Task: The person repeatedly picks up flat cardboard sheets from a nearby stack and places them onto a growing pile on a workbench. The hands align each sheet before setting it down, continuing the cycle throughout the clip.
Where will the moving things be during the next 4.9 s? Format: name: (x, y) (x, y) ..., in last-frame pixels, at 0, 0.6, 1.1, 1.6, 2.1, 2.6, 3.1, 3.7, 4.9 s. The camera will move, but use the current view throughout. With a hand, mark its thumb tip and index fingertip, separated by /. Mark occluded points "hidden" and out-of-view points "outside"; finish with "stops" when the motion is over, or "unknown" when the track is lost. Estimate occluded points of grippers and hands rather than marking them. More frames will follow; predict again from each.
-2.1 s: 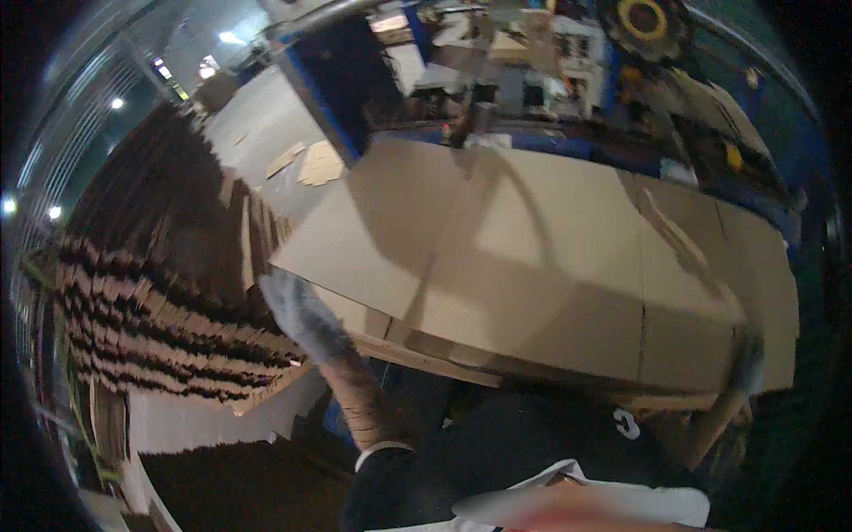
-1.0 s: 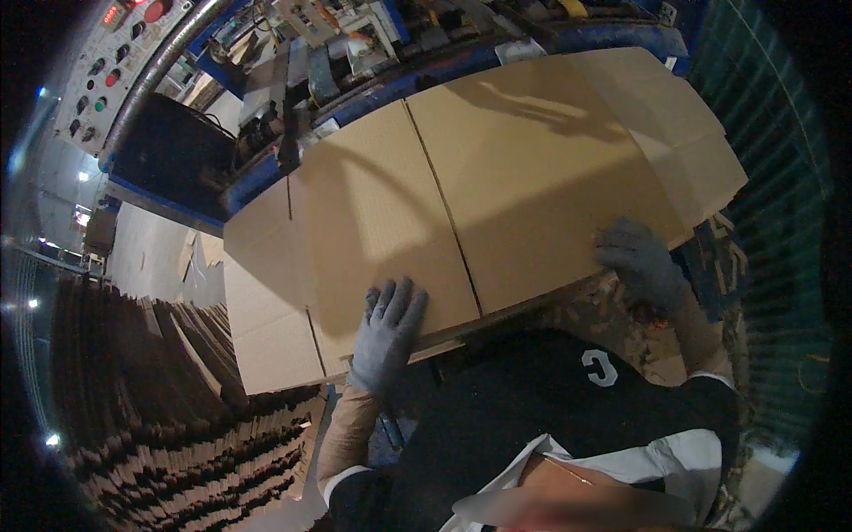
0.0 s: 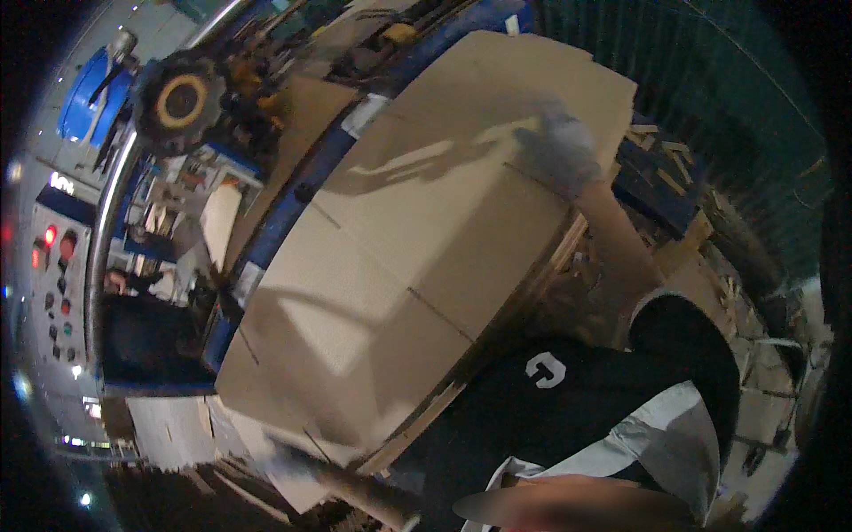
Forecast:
slotted brown cardboard sheet: (399, 253) (374, 287) (375, 309) (364, 285) (302, 237) (250, 201) hidden hidden hidden
slotted brown cardboard sheet: hidden hidden hidden (371, 311) (371, 311) (371, 311) (358, 297) (356, 314) (297, 195)
left hand: (265, 424)/(256, 442) (278, 512)/(270, 506) (297, 475)/(280, 465) (372, 407)/(367, 380) (303, 329)/(286, 308) (282, 425)/(270, 456) (281, 490)/(283, 498) (307, 470)/(284, 465) (272, 324)/(247, 317)
right hand: (522, 140)/(531, 114) (584, 116)/(589, 100) (596, 166)/(590, 143) (518, 266)/(491, 254) (439, 194)/(417, 157) (550, 129)/(548, 108) (573, 129)/(578, 106) (607, 135)/(603, 112) (402, 171)/(392, 141)

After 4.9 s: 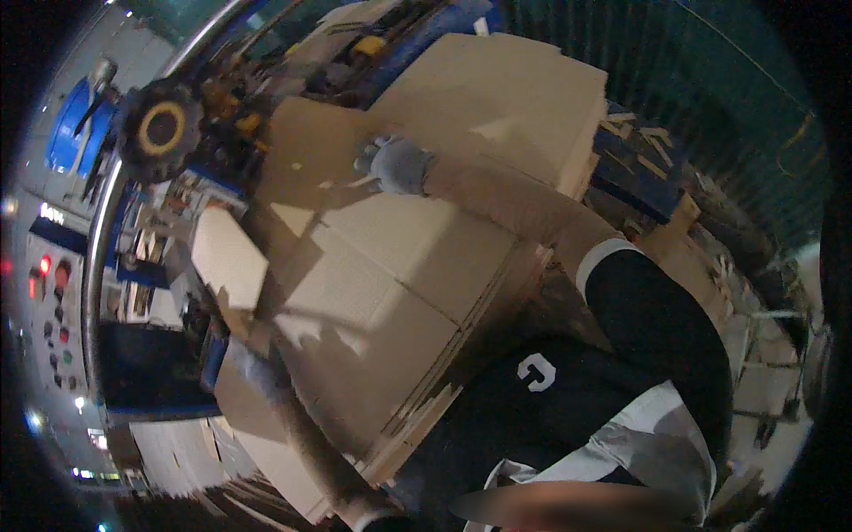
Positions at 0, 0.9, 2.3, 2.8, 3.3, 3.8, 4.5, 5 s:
slotted brown cardboard sheet: (393, 266) (355, 281) (272, 217) hidden hidden hidden hidden hidden
slotted brown cardboard sheet: hidden hidden (382, 288) (362, 297) (347, 323) (360, 301) (292, 243) (259, 215)
left hand: (265, 342)/(240, 336) (250, 500)/(241, 490) (287, 396)/(253, 410) (296, 494)/(299, 505) (302, 493)/(293, 486) (368, 434)/(356, 406) (280, 351)/(261, 330) (270, 337)/(233, 344)
right hand: (380, 181)/(368, 152) (562, 54)/(556, 38) (405, 189)/(391, 167) (558, 123)/(554, 96) (580, 103)/(576, 80) (523, 262)/(503, 258) (391, 184)/(375, 164) (386, 169)/(375, 153)

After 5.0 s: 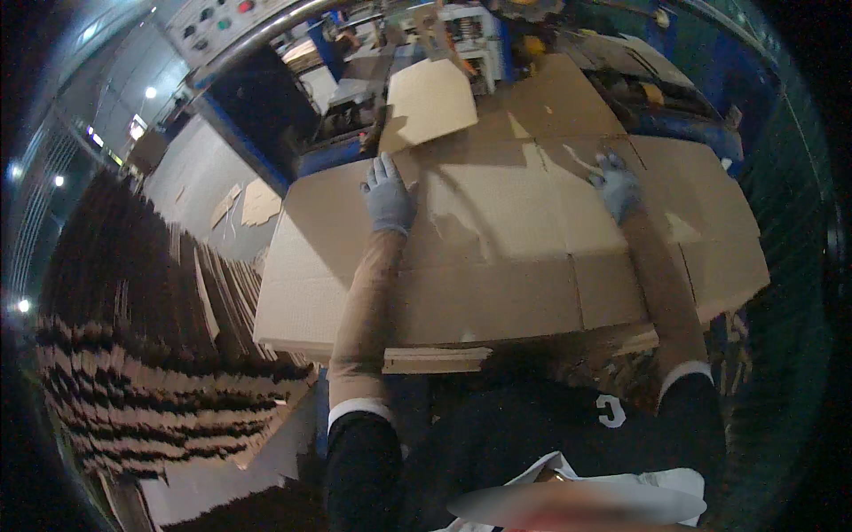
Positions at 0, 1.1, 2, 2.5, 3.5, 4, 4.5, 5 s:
slotted brown cardboard sheet: (513, 239) (517, 226) (520, 227) (509, 140) hidden hidden hidden hidden
slotted brown cardboard sheet: hidden hidden (322, 247) (322, 247) (524, 215) (512, 253) (518, 216) (495, 141)
left hand: (407, 185)/(374, 159) (277, 297)/(269, 281) (424, 308)/(445, 280) (430, 178)/(427, 144) (214, 263)/(195, 252) (325, 316)/(317, 297) (392, 311)/(409, 277) (402, 192)/(398, 164)
right hand: (601, 179)/(604, 161) (744, 256)/(754, 238) (613, 309)/(608, 284) (580, 190)/(584, 160) (742, 259)/(755, 264) (666, 325)/(669, 301) (613, 302)/(611, 267) (576, 194)/(580, 163)

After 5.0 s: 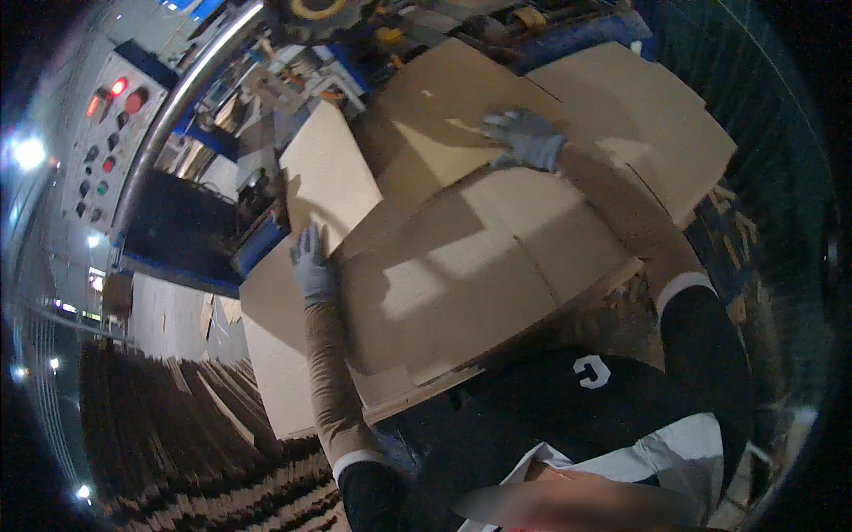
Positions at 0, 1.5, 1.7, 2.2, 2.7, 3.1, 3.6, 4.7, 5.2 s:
slotted brown cardboard sheet: (466, 253) (463, 240) (473, 262) (460, 256) (443, 219) (399, 161) (395, 89) hidden hidden
slotted brown cardboard sheet: hidden hidden hidden (665, 129) (665, 129) (665, 129) (665, 129) (469, 254) (450, 243)
left hand: (333, 248)/(315, 225) (267, 420)/(269, 424) (291, 416)/(291, 419) (270, 408)/(262, 398) (390, 352)/(395, 322) (337, 266)/(337, 236) (276, 345)/(257, 353) (287, 411)/(279, 404) (231, 385)/(224, 374)
right hand: (496, 164)/(486, 130) (713, 129)/(718, 111) (740, 142)/(750, 117) (635, 263)/(616, 256) (601, 250)/(583, 240) (530, 171)/(513, 154) (665, 106)/(673, 102) (725, 161)/(735, 137) (701, 125)/(709, 123)

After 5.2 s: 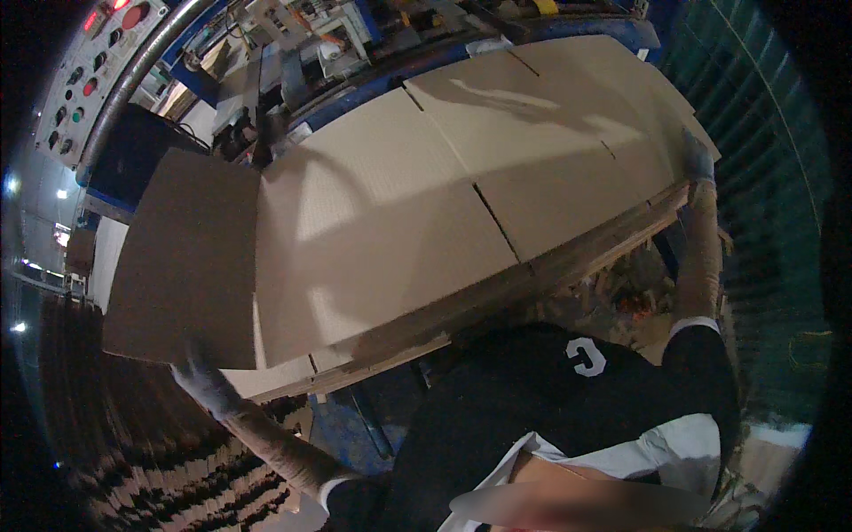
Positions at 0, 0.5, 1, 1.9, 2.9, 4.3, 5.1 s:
slotted brown cardboard sheet: (439, 199) (461, 212) (437, 185) (384, 39) hidden hidden hidden
slotted brown cardboard sheet: hidden hidden (246, 294) (471, 186) (456, 206) (461, 165) (438, 160)
left hand: (188, 342)/(181, 328) (241, 362)/(223, 343) (358, 321)/(368, 287) (239, 347)/(229, 376) (196, 352)/(186, 334) (419, 345)/(412, 316) (410, 212)/(403, 210)
right hand: (696, 134)/(703, 134) (708, 171)/(713, 153) (556, 249)/(537, 222) (664, 167)/(688, 168) (708, 135)/(709, 121) (571, 107)/(575, 99) (535, 87)/(535, 83)

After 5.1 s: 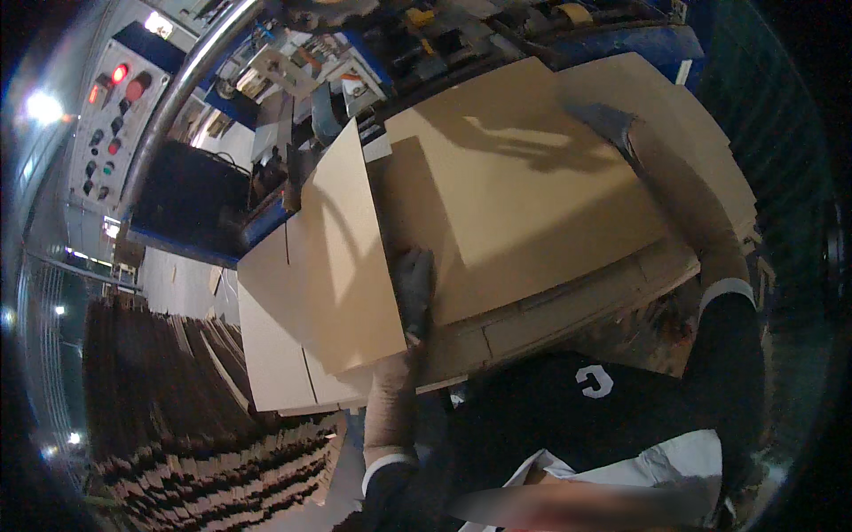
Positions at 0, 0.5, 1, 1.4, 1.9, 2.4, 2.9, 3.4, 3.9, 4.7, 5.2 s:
slotted brown cardboard sheet: (459, 213) (426, 231) (411, 150) (381, 96) hidden hidden hidden hidden hidden hidden hidden
slotted brown cardboard sheet: (506, 326) (506, 326) (506, 326) (506, 326) (443, 265) (421, 283) (453, 303) (437, 228) (373, 116) hidden hidden
slotted brown cardboard sheet: hidden hidden hidden hidden hidden hidden (273, 338) (273, 338) (273, 338) (410, 269) (449, 274)
left hand: (434, 262)/(429, 256) (395, 355)/(365, 335) (366, 230)/(341, 200) (302, 317)/(270, 339) (266, 374)/(260, 382) (224, 373)/(222, 360) (350, 395)/(335, 376) (371, 333)/(370, 301) (333, 246)/(285, 242) (226, 406)/(221, 400) (232, 388)/(228, 372)
right hand: (571, 118)/(572, 111) (625, 235)/(613, 184) (570, 169)/(569, 124) (667, 183)/(678, 160) (708, 220)/(709, 198) (726, 191)/(746, 184) (648, 326)/(634, 306) (593, 257)/(580, 219) (587, 171)/(586, 139) (724, 181)/(728, 171) (758, 207)/(757, 183)

